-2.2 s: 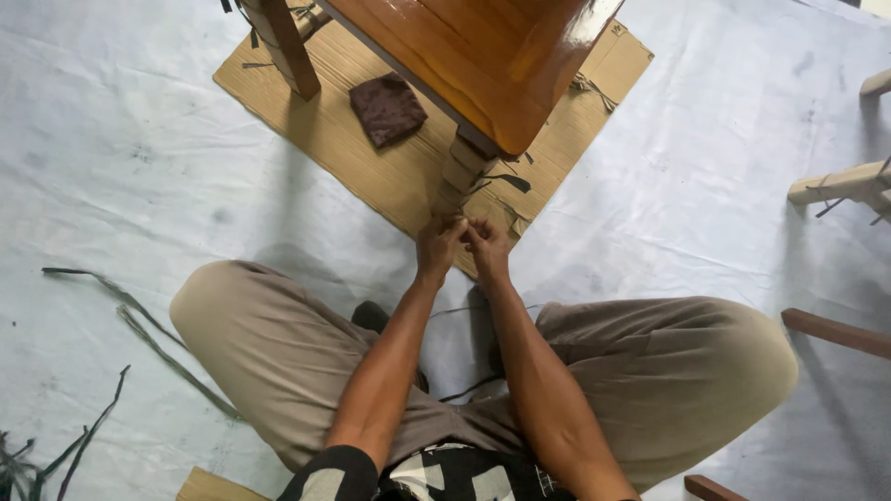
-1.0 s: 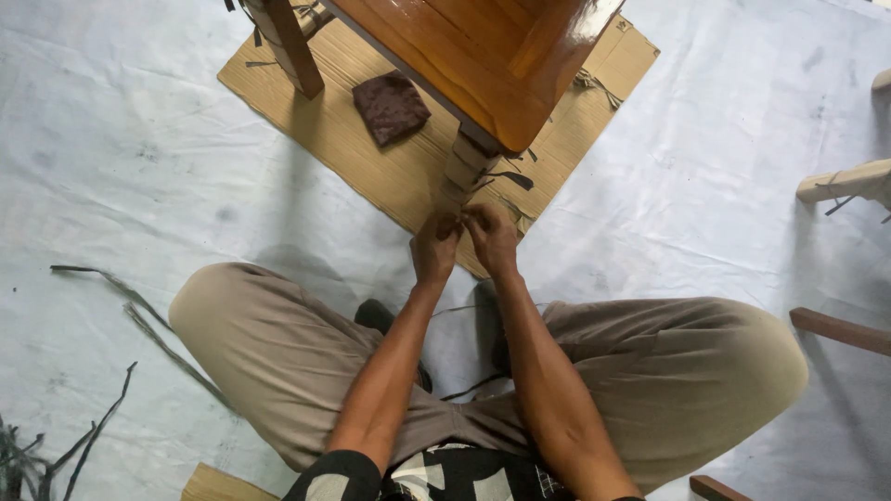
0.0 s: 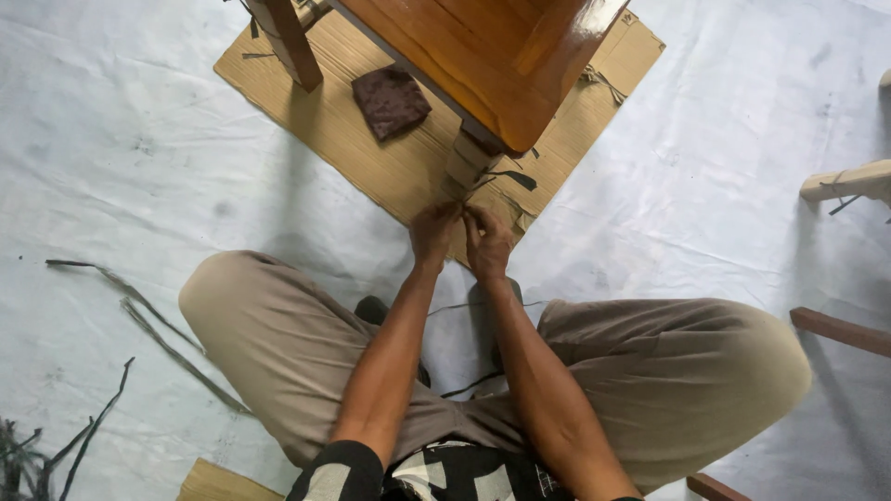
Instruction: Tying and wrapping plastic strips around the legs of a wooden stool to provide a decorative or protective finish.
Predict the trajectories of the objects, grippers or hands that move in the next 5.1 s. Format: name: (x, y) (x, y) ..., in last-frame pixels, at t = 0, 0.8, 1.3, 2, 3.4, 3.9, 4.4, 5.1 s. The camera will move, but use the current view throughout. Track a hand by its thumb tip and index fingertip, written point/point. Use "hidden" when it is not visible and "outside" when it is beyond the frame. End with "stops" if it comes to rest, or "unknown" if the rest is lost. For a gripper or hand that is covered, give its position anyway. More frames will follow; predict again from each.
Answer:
left hand: (462, 205)/(459, 210) (465, 211)/(462, 214) (463, 208)/(453, 207) (461, 209)/(459, 206) (471, 204)/(466, 201) (462, 200)/(455, 200) (452, 263)/(447, 258) (445, 296)/(444, 297)
right hand: (465, 213)/(465, 210) (468, 212)/(467, 206) (465, 211)/(465, 206) (468, 214)/(467, 205) (470, 213)/(472, 214) (456, 235)/(464, 240) (457, 260)/(461, 264) (461, 259)/(468, 259)

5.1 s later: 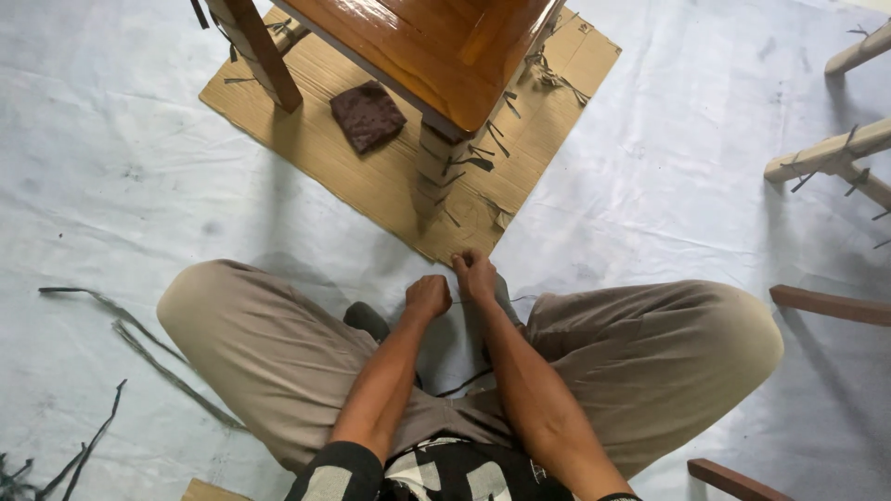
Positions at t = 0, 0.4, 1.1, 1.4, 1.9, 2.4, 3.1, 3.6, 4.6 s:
dark plastic strip: (181, 385) (181, 385) (181, 385) (181, 385) (181, 385) (181, 385) (244, 464) (251, 475) (254, 471)
left hand: (440, 295)/(440, 297) (444, 287)/(443, 285) (412, 275)/(411, 277) (365, 290)/(370, 290) (295, 366)/(298, 360) (257, 422)/(243, 429) (241, 477)/(240, 480) (247, 481)/(253, 474) (255, 481)/(260, 467)
right hand: (454, 257)/(460, 258) (448, 259)/(453, 259) (406, 260)/(412, 259) (354, 276)/(360, 273) (275, 351)/(281, 347) (269, 402)/(274, 392) (267, 457)/(272, 441) (263, 472)/(269, 459) (249, 486)/(263, 461)

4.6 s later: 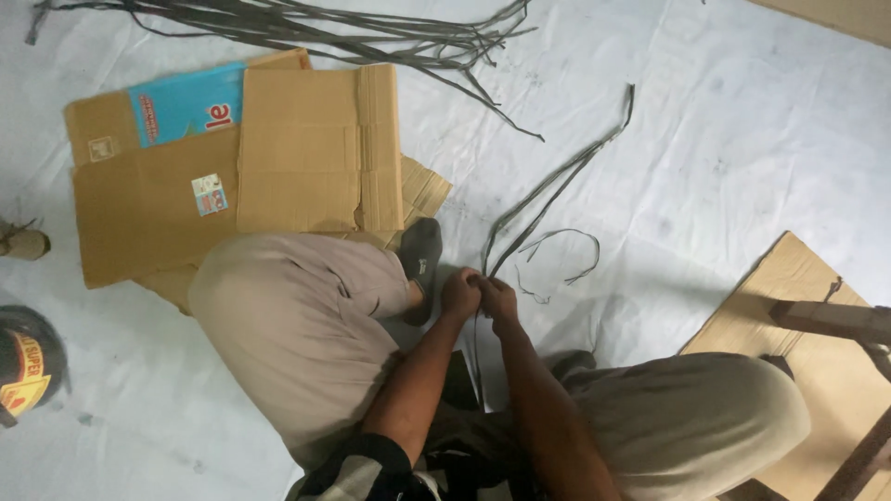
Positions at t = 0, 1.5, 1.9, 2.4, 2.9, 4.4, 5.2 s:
dark plastic strip: (483, 278) (566, 313) (629, 334) (713, 425) (730, 482) (696, 428) (696, 428)
left hand: (475, 277)/(481, 280) (524, 327)/(528, 330) (603, 314)/(610, 310) (678, 384)/(675, 381) (687, 421)/(694, 432) (623, 322)/(647, 307) outside
right hand: (478, 277)/(483, 281) (614, 256)/(600, 251) (637, 295)/(634, 287) (691, 413)/(682, 409) (683, 457)/(671, 454) outside outside

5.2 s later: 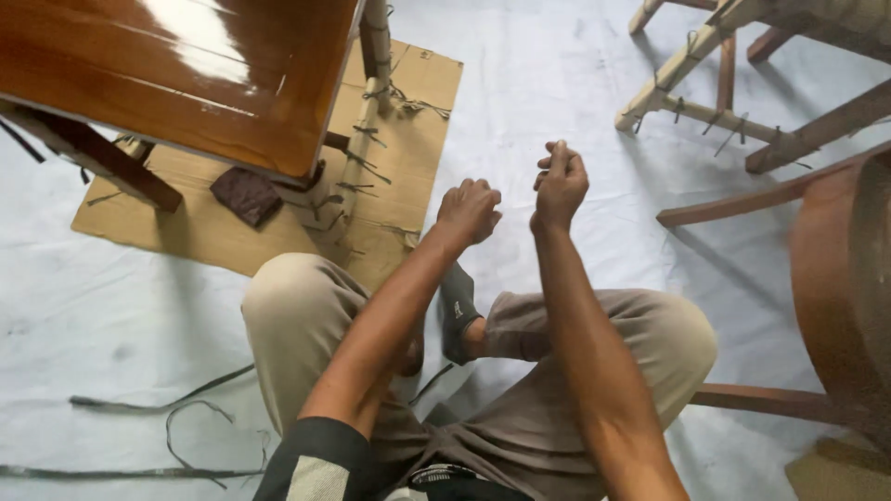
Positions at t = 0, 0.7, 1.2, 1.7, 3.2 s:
glossy wooden stool: (195, 77) (195, 77) (167, 105) (206, 96) (153, 122)
flat cardboard sheet: (285, 195) (285, 195) (285, 195) (285, 195) (275, 251)
left hand: (493, 216)/(494, 205) (385, 131)/(382, 138) (186, 147)/(184, 125) (67, 113)/(48, 131) (88, 208)/(119, 203)
right hand: (564, 143)/(550, 147) (512, 130)/(516, 132) (334, 135)/(327, 103) (286, 137)/(306, 79) (358, 73)/(357, 48)

